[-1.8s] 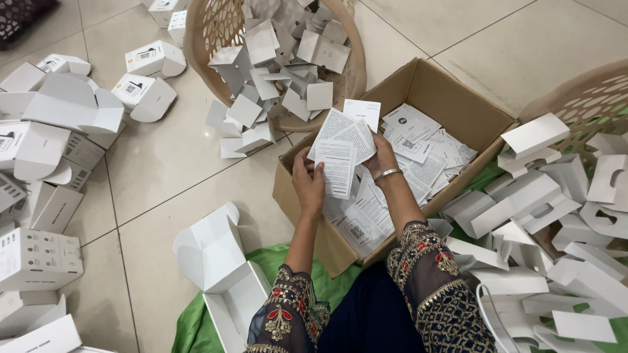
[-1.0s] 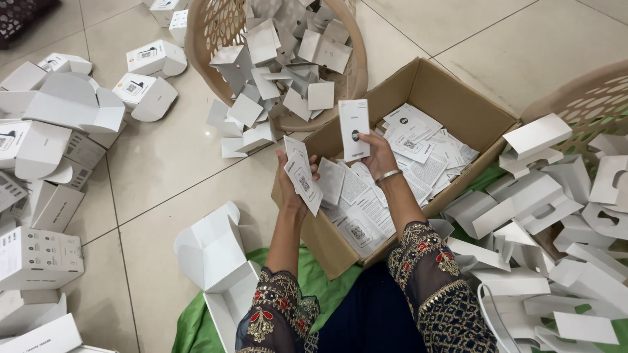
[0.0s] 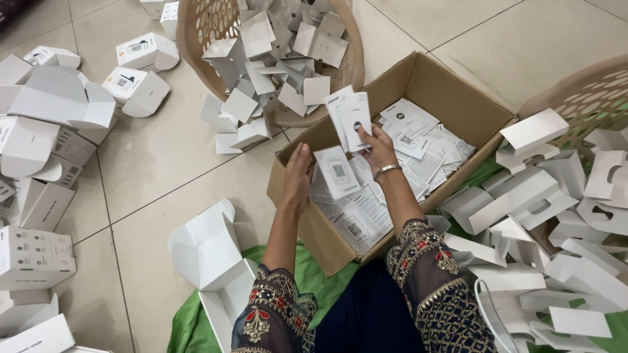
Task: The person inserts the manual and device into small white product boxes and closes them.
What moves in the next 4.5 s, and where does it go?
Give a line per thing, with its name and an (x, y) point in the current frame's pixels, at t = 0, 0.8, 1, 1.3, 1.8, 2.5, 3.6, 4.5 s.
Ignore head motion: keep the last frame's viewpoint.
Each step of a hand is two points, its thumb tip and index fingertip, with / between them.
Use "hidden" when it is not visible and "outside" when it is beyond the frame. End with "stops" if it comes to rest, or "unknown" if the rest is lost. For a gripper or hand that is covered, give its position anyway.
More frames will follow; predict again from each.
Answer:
white manual with round logo and leaflets: (350, 119) (315, 144) (315, 146) (308, 163) (215, 277) (252, 289) (251, 301) (251, 301)
white QR code card: (338, 172) (364, 180) stops
folded white cardboard insert: hidden hidden hidden hidden hidden hidden (432, 245) (224, 276)
left hand: (303, 148)/(310, 144) (311, 156)/(311, 154) (310, 153)/(311, 153) (298, 167)/(303, 162) (191, 280)/(196, 271) (233, 293)/(216, 275) (388, 248)/(385, 229) (209, 279)/(206, 267)
right hand: (361, 129)/(360, 122) (309, 191)/(303, 182) (309, 192)/(304, 183) (319, 196)/(310, 182) (266, 294)/(251, 280) (257, 306)/(251, 282) (433, 249)/(439, 234) (238, 308)/(214, 300)

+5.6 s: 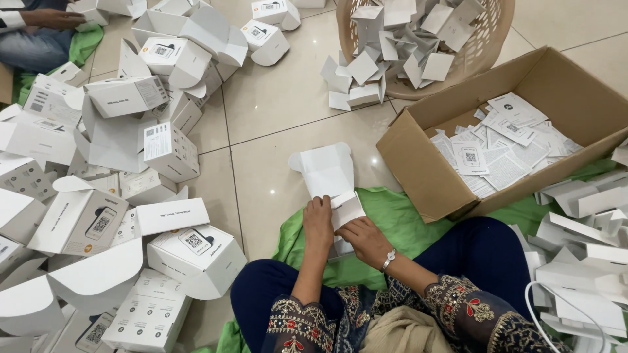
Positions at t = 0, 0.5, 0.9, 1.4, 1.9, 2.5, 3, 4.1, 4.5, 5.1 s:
white cardboard insert with hole: (355, 96) (355, 96) (355, 96) (355, 96) (355, 96) (358, 103) (362, 141) (350, 221) stops
left hand: (329, 211)/(328, 203) (328, 218)/(329, 205) (331, 226)/(327, 207) (329, 222)/(328, 209) (355, 155)/(359, 146) (355, 127)/(356, 122) (335, 159)/(341, 151) (324, 198)/(328, 196) (322, 201)/(328, 199) (320, 207)/(329, 204)
right hand: (353, 240)/(338, 233) (346, 240)/(340, 235) (339, 242)/(343, 236) (345, 242)/(345, 240) (398, 137)/(407, 99) (403, 140)/(408, 110) (399, 143)/(406, 112) (358, 200)/(350, 196) (354, 196)/(347, 193) (348, 196)/(342, 196)

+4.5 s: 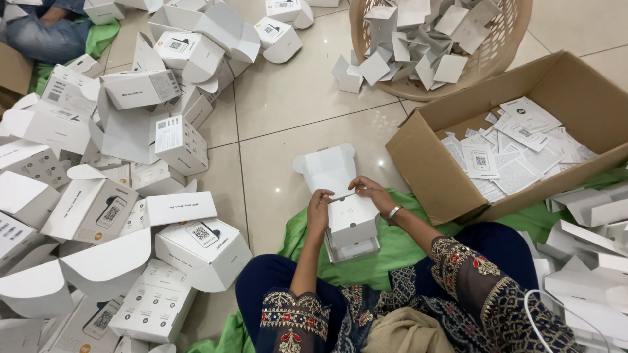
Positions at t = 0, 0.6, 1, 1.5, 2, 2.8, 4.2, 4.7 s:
white product box with hinged lid: (342, 210) (342, 210) (342, 210) (342, 210) (341, 208) (343, 203) (351, 235) (352, 202)
left hand: (325, 197)/(331, 195) (323, 203)/(332, 200) (321, 202)/(330, 199) (326, 207)/(333, 204) (313, 199)/(305, 191) (316, 195)/(321, 184) (342, 235)/(309, 211) (334, 205)/(329, 192)
right hand: (357, 193)/(350, 190) (351, 193)/(345, 192) (350, 192)/(343, 191) (353, 201)/(345, 199) (341, 225)/(353, 186) (355, 223)/(347, 202) (367, 240)/(372, 221) (385, 199)/(377, 192)

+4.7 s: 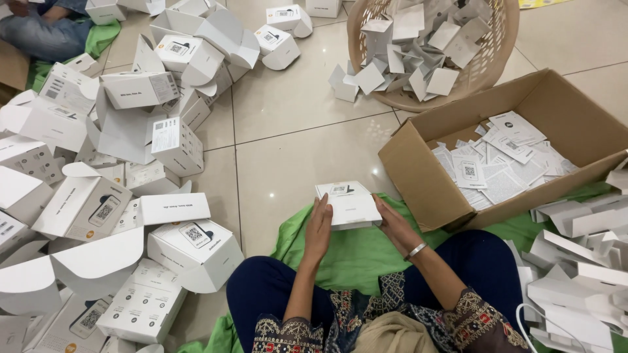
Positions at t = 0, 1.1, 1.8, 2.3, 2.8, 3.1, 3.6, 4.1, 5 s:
white product box with hinged lid: (348, 205) (353, 204) (357, 216) (350, 214) (320, 137) outside hidden hidden hidden
white product box with hinged lid: (195, 253) (195, 253) (195, 253) (195, 253) (195, 253) (195, 253) (195, 253) (208, 243) (349, 197)
left hand: (331, 207)/(326, 195) (322, 198)/(329, 193) (343, 242)/(332, 205) (343, 234)/(335, 213) (298, 174)/(297, 170) (305, 180)/(307, 178) (306, 198)/(286, 187) (208, 234)/(165, 248) (362, 248)/(360, 194)
right hand: (381, 203)/(373, 196) (387, 193)/(381, 195) (378, 201)/(379, 205) (376, 208)/(374, 201) (345, 109)/(345, 121) (329, 56)/(329, 66) (299, 241)/(299, 234) (239, 234)/(246, 232) (389, 203)/(390, 194)

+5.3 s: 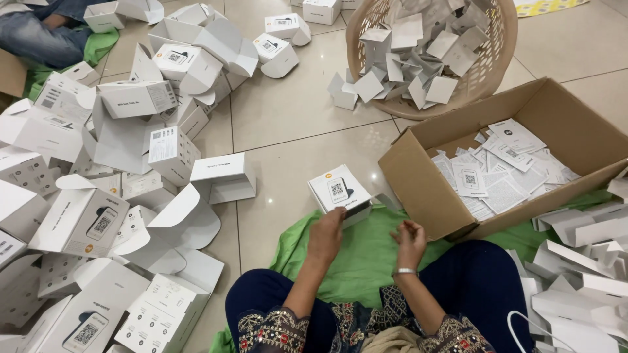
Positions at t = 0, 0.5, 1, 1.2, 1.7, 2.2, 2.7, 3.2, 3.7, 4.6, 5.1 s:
white product box with hinged lid: (339, 197) (322, 208) (338, 217) (338, 218) stops
white printed instruction leaflets: hidden hidden hidden hidden hidden hidden (442, 170) (463, 162) (459, 165) (443, 157) (452, 160)
left hand: (342, 221)/(344, 212) (282, 193)/(276, 190) (322, 215)/(298, 190) (325, 217)/(301, 194) (423, 185)/(414, 164) (470, 187)/(458, 170) (454, 170)/(441, 159) (451, 166)/(438, 157) (462, 161)/(441, 160) (437, 158)/(439, 158) (446, 159)/(446, 159)
right hand: (400, 226)/(401, 223) (350, 245)/(340, 243) (354, 270)/(346, 270) (338, 252)/(344, 253) (460, 151)/(462, 149) (452, 195)/(471, 164) (451, 198)/(461, 189) (460, 171)/(465, 159) (463, 159)/(461, 165) (473, 200)/(497, 173) (464, 161)/(463, 157)

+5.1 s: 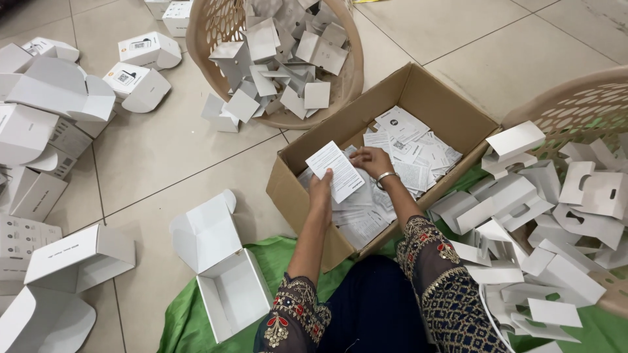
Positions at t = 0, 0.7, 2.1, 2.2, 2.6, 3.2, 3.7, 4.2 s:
white product box with hinged lid: (225, 274) (225, 274) (234, 278) (238, 274) (248, 270) (243, 275) stops
white printed instruction leaflets: (335, 172) (339, 174) (242, 291) (256, 295) stops
folded white cardboard insert: hidden hidden hidden hidden hidden (467, 261) (457, 246) (328, 283)
left hand: (330, 170)/(333, 168) (334, 176)/(323, 166) (229, 294)/(220, 285) (236, 285)/(217, 274) (246, 285)/(234, 271) (404, 256)/(402, 236) (446, 272)/(442, 250) (287, 246)/(278, 226)
right hand: (352, 165)/(352, 159) (347, 158)/(344, 148) (258, 286)/(261, 271) (246, 280)/(249, 263) (220, 212)/(217, 207) (468, 257)/(464, 237) (465, 258)/(464, 237) (363, 320)/(342, 313)

